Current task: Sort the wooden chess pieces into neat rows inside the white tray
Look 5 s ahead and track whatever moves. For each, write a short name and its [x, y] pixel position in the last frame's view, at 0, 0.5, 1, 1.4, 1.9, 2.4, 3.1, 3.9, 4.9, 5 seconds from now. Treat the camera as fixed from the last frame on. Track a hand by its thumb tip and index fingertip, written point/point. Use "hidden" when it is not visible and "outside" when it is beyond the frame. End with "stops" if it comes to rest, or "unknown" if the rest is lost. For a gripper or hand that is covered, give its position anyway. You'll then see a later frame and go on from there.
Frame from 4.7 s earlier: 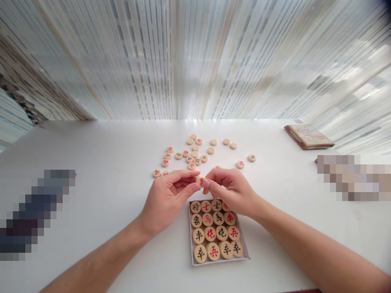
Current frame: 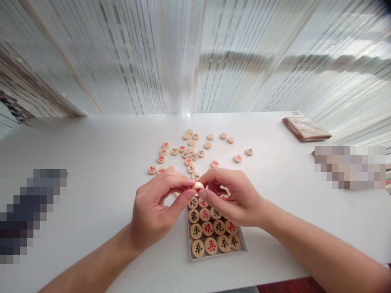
wooden chess piece with red soldier character: [198, 186] [197, 184] [196, 180] [195, 179] [193, 180] [195, 180] [201, 194] [200, 192] [200, 188] [198, 186]
left hand: [191, 193]/[198, 185] [191, 190]/[195, 183] [195, 187]/[196, 174] [196, 186]/[194, 173] [193, 183]/[195, 177] [194, 188]/[194, 173] [201, 201]/[204, 190] [202, 201]/[202, 189] [197, 197]/[204, 182] [194, 194]/[201, 183]
right hand: [200, 194]/[199, 195] [200, 188]/[198, 186] [196, 188]/[192, 178] [197, 186]/[189, 174] [200, 185]/[189, 181] [198, 185]/[192, 181] [192, 198]/[202, 196] [195, 209]/[201, 197] [197, 206]/[200, 193] [196, 205]/[197, 191]

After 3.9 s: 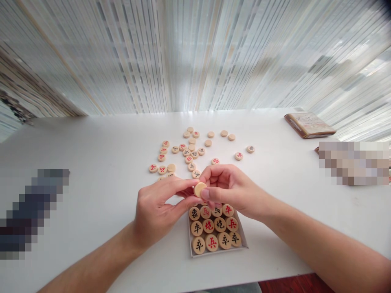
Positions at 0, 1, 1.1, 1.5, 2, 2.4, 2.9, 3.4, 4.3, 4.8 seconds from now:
wooden chess piece with red soldier character: [200, 190] [199, 185] [198, 184] [196, 184] [193, 181] [194, 184] [199, 196] [247, 249] [237, 248] [234, 243]
left hand: [202, 199]/[202, 186] [197, 194]/[204, 179] [194, 192]/[201, 180] [192, 187]/[198, 181] [196, 185]/[196, 174] [195, 183]/[197, 175] [184, 177]/[188, 176] [187, 181]/[191, 181] stops
right hand: [196, 206]/[201, 194] [197, 203]/[200, 191] [196, 202]/[197, 188] [195, 194]/[191, 186] [198, 190]/[193, 184] [197, 189]/[193, 183] [207, 196]/[205, 192] [248, 251]/[244, 240] [251, 255]/[238, 243] [254, 250]/[242, 236]

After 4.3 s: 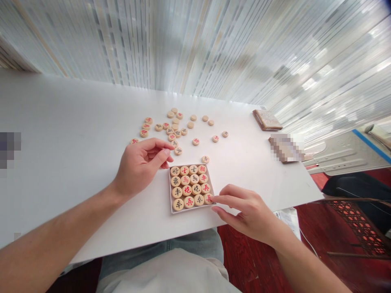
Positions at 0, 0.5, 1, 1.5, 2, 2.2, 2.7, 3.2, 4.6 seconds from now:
left hand: [171, 151]/[174, 152] [171, 152]/[173, 152] [168, 149]/[170, 150] [167, 149]/[170, 151] [164, 149]/[167, 150] [155, 148]/[157, 156] [145, 177]/[129, 186] [159, 165]/[143, 175] [140, 145]/[122, 146]
right hand: [217, 207]/[208, 201] [219, 203]/[212, 195] [206, 210]/[195, 163] [205, 204]/[192, 164] [203, 203]/[193, 162] [203, 199]/[199, 158] [212, 161]/[206, 166] [197, 152]/[193, 148] [213, 145]/[217, 122]

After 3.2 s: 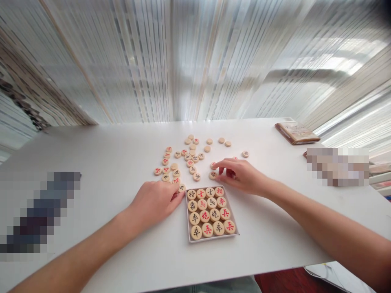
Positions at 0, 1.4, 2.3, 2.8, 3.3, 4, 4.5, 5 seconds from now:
bunch of loose wooden chess pieces: [186, 162] [186, 162] [193, 155] [195, 154] [193, 151] stops
printed Chinese chess box lid: [333, 166] [333, 166] [333, 166] [333, 166] [329, 157] [275, 163] [214, 191] [207, 207]
left hand: [180, 191]/[167, 202] [163, 173]/[149, 175] [197, 173]/[179, 139] [199, 168]/[191, 138] unknown
right hand: [218, 177]/[213, 172] [234, 168]/[236, 143] [201, 172]/[205, 137] [199, 168]/[196, 140] [316, 159]/[318, 155] [340, 175]/[309, 178] [250, 203]/[236, 180] [234, 208]/[224, 193]

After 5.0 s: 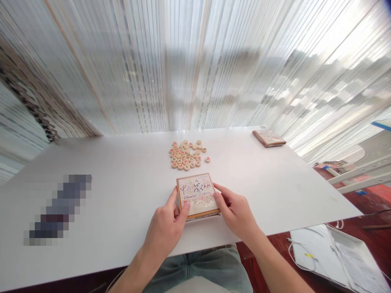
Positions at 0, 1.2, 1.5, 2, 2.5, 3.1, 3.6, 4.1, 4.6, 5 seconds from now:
printed Chinese chess box lid: [197, 195] [198, 200] [198, 200] [198, 199] [193, 203] [196, 205] [198, 199] [201, 190] [202, 188] [228, 183]
left hand: [186, 201]/[178, 187] [185, 206]/[177, 195] [186, 207]/[178, 198] [185, 207]/[180, 198] [179, 185]/[177, 179] [185, 183]/[184, 186] [181, 177]/[183, 180] [194, 183]/[186, 174] [195, 182]/[186, 173] [216, 180]/[209, 168]
right hand: [216, 193]/[210, 185] [212, 200]/[210, 194] [206, 198]/[213, 199] [201, 197]/[209, 203] [197, 194]/[197, 194] [193, 184]/[195, 185] [199, 180]/[199, 180] [203, 185]/[206, 171] [207, 179]/[209, 167] [235, 172]/[231, 163]

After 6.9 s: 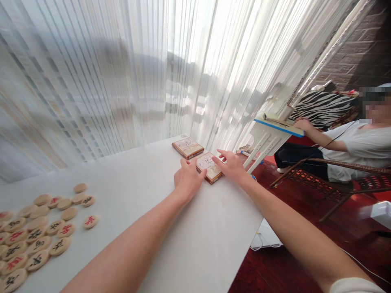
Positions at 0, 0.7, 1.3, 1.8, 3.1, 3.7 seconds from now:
printed Chinese chess box lid: [210, 167] [207, 166] [198, 157] [185, 147] stops
printed Chinese chess box: [188, 147] [189, 148] [161, 189] [164, 208] [166, 209] [158, 226]
left hand: [205, 169]/[197, 162] [186, 150]/[183, 144] [159, 209]/[154, 177] [161, 236]/[157, 193] [162, 235]/[157, 194] [151, 260]/[149, 207]
right hand: [213, 157]/[216, 151] [208, 182]/[210, 162] [199, 167]/[202, 155] [189, 152]/[190, 146] [183, 158]/[191, 141] [191, 148]/[194, 142]

